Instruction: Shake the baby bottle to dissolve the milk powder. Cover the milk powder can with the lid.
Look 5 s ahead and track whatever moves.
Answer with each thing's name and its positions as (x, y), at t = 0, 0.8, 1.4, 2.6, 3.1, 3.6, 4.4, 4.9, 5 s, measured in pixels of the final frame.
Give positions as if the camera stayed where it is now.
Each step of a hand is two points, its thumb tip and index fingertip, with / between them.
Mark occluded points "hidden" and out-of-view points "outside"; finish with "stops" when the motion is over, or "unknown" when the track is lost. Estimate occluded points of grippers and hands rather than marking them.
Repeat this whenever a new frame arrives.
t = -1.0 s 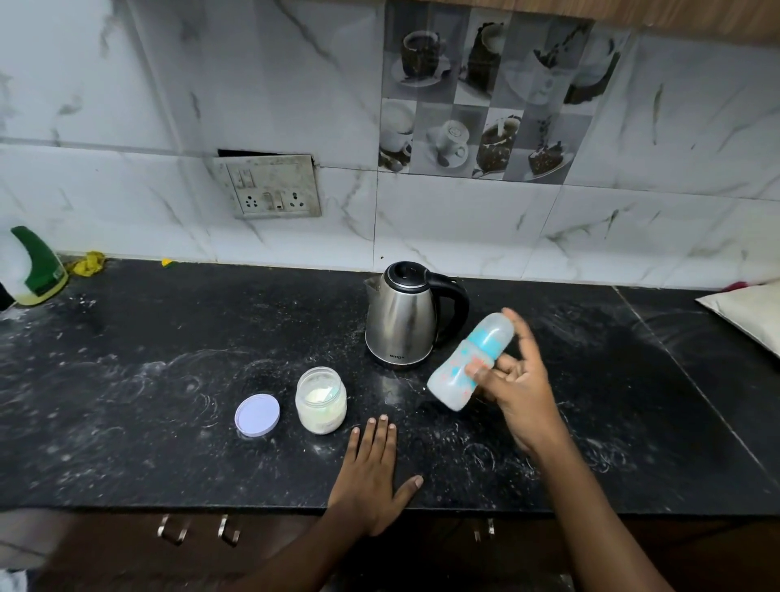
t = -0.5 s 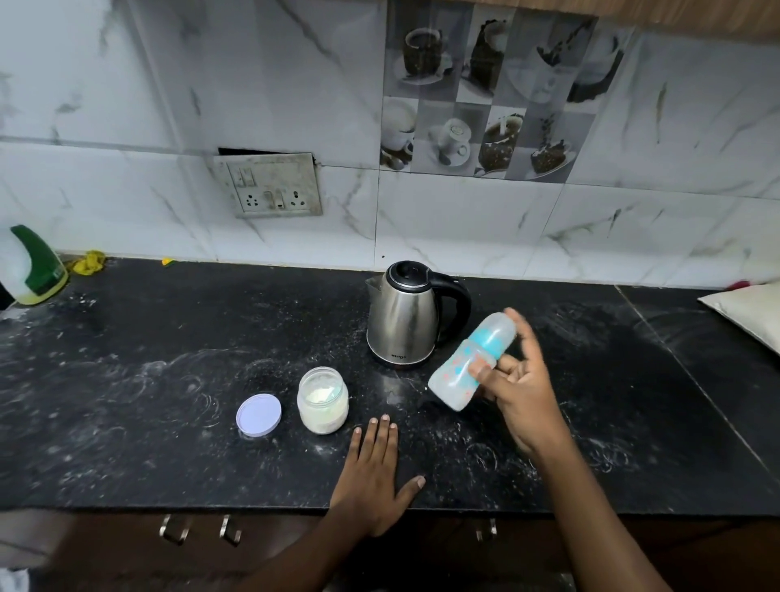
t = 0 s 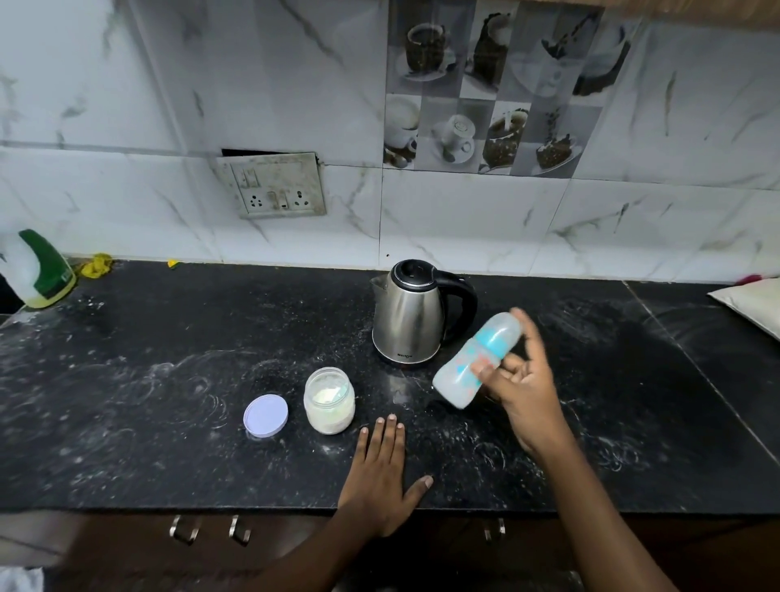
baby bottle with teal collar: (477, 360) (454, 397) (447, 400) (438, 390) stops
round lavender lid: (266, 415) (266, 415) (266, 415) (266, 415) (279, 415) (332, 356) (337, 397) (335, 389) (336, 390)
left hand: (428, 477)/(397, 423) (429, 477)/(397, 424) (428, 477)/(398, 423) (300, 426)/(283, 392) (286, 419)/(258, 373) (328, 373)/(295, 311) (341, 421)/(322, 380) stops
right hand: (473, 371)/(504, 315) (443, 410)/(474, 357) (435, 413)/(465, 362) (373, 385)/(376, 348) (361, 387)/(360, 355) (313, 346)/(316, 319) (334, 407)/(301, 374) (297, 382)/(342, 367) (315, 404)/(311, 358)

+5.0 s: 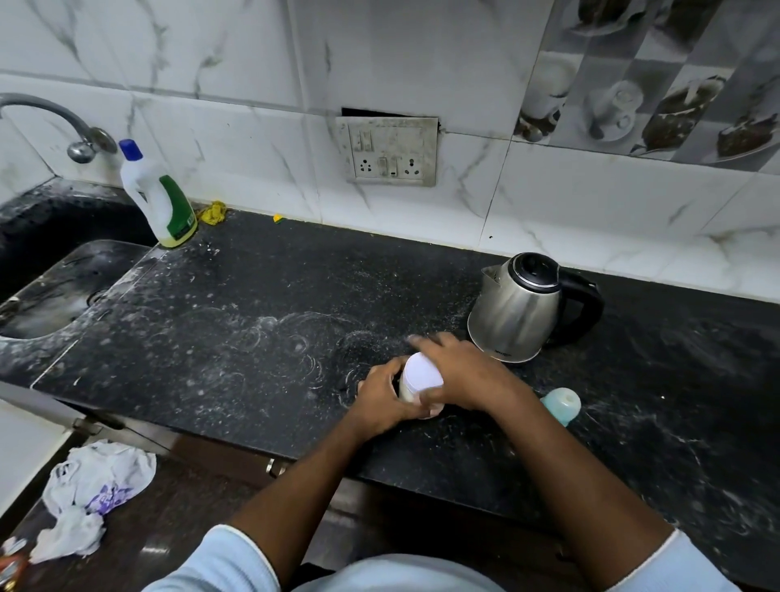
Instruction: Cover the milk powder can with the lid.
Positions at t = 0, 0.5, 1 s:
right hand: (416, 394)/(414, 344) (403, 387)/(431, 350) (406, 390)/(416, 355)

